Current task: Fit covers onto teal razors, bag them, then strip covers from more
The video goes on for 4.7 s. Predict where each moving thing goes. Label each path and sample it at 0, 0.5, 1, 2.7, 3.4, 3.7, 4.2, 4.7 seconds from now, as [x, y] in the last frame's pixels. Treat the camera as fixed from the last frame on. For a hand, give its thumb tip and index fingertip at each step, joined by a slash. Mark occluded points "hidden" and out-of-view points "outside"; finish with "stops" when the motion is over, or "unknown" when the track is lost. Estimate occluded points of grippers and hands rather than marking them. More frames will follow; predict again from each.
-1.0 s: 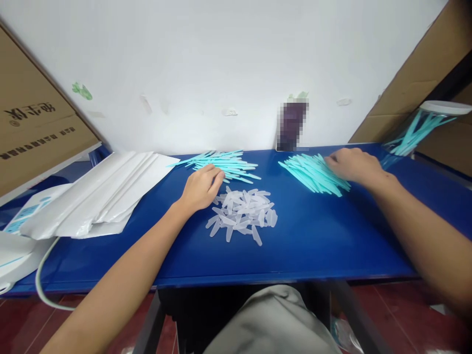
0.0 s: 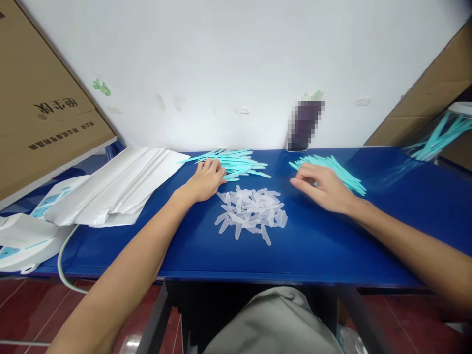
bunch of teal razors: [225, 165] [241, 153] [266, 153] [275, 173] [262, 184] [265, 190] [262, 193] [265, 203]
left hand: [226, 179]/[222, 179] [230, 165]/[228, 173] [258, 170]/[255, 178] unknown
right hand: [292, 179]/[305, 189] [283, 180]/[278, 183] [258, 173]/[248, 184] [271, 176]/[263, 187] [267, 193]/[273, 201] [269, 198]/[275, 204] [262, 200]/[269, 210] [256, 215]/[266, 214]

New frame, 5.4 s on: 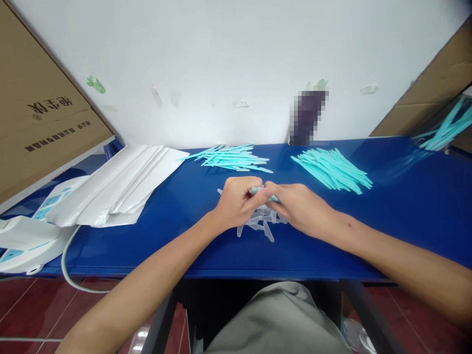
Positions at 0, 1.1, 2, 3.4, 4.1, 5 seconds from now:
bunch of teal razors: [265, 194] [326, 149] hidden hidden hidden hidden
bunch of teal razors: hidden hidden hidden [252, 138] [328, 146] [279, 183]
left hand: [279, 191]/[249, 203] [222, 161]/[210, 182] [224, 171]/[228, 161] [234, 159]/[237, 165] [265, 153]/[253, 178] [263, 156]/[267, 164]
right hand: [265, 201]/[269, 203] [331, 151]/[321, 159] [345, 158]/[346, 166] [276, 174]/[274, 171] [310, 156]/[303, 178] [276, 190]/[279, 211]

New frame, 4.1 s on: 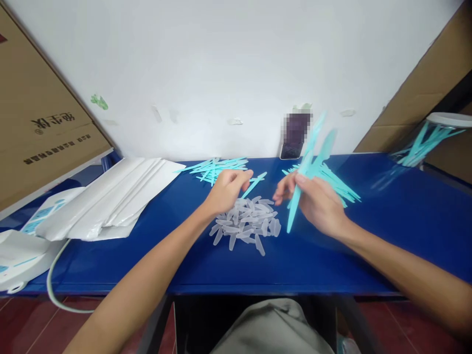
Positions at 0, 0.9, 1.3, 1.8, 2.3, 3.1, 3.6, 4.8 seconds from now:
bunch of teal razors: [308, 167] [268, 199] [271, 188] [270, 185] [270, 187] [264, 192] [311, 156] hidden
left hand: [255, 171]/[244, 193] [252, 175]/[257, 181] [270, 190]/[268, 191] [262, 178]/[261, 181] [268, 183]/[264, 187] [259, 180]/[244, 198] [205, 158]/[198, 182] [251, 196]/[252, 197]
right hand: [294, 176]/[289, 194] [265, 205]/[269, 225] [272, 196]/[270, 213] [277, 193]/[265, 180] [276, 197]/[262, 183] [270, 200]/[261, 188] [316, 162]/[314, 159] [288, 181]/[289, 186]

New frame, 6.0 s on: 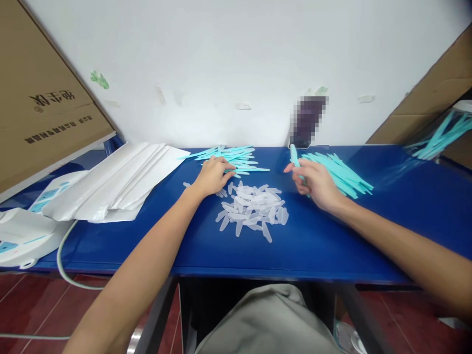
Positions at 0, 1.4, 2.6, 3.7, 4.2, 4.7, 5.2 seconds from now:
bunch of teal razors: hidden [311, 135] [304, 163] [276, 181] [272, 191] [266, 185] [292, 166]
left hand: [233, 172]/[235, 170] [303, 136]/[304, 159] unknown
right hand: [289, 170]/[287, 173] [302, 153]/[296, 156] [297, 155]/[294, 167] [282, 188]/[282, 188] [273, 197]/[273, 190] [260, 194]/[272, 191] [293, 174]/[302, 178]

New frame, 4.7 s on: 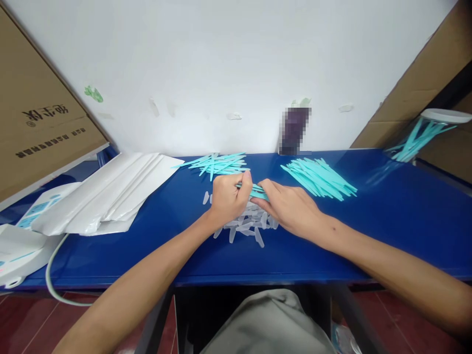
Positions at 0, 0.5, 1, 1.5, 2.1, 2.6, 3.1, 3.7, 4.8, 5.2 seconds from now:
bunch of teal razors: [257, 192] [281, 172] [258, 181] [263, 190] [323, 158] hidden hidden hidden hidden hidden
bunch of teal razors: hidden hidden hidden hidden hidden hidden hidden [208, 161] [266, 177] [257, 188]
left hand: [255, 172]/[237, 196] [241, 176]/[226, 191] [250, 178]/[241, 194] [255, 182]/[241, 195] [227, 177]/[219, 185] [217, 176]/[205, 178] [211, 167]/[204, 156] [204, 165]/[202, 163] [264, 191]/[250, 181] [265, 192]/[247, 201]
right hand: [252, 200]/[263, 197] [283, 180]/[291, 183] [262, 188]/[268, 188] [266, 194]/[274, 195] [323, 161]/[331, 169] [314, 150]/[325, 157] [273, 175]/[281, 182] [274, 180]/[283, 183] [266, 184]/[269, 190] [265, 194]/[267, 202]

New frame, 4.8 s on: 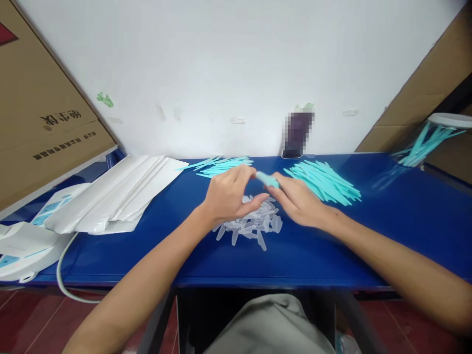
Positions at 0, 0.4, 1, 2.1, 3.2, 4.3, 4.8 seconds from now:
bunch of teal razors: [269, 181] [260, 192] [259, 190] [330, 170] hidden hidden hidden
bunch of teal razors: hidden hidden hidden hidden [217, 170] [227, 162] [225, 162]
teal razor: hidden hidden hidden hidden [334, 175] [326, 167] [324, 156]
left hand: [268, 195]/[254, 185] [268, 196]/[250, 204] [258, 177]/[244, 194] [248, 193]/[241, 187] [217, 179]/[215, 179] [217, 166]/[217, 169] [216, 167]/[216, 170]
right hand: [270, 188]/[272, 194] [268, 198]/[270, 206] [267, 194]/[267, 200] [330, 168]/[334, 176] [278, 186]/[288, 195] [334, 175]/[331, 174] [326, 162]/[325, 158]

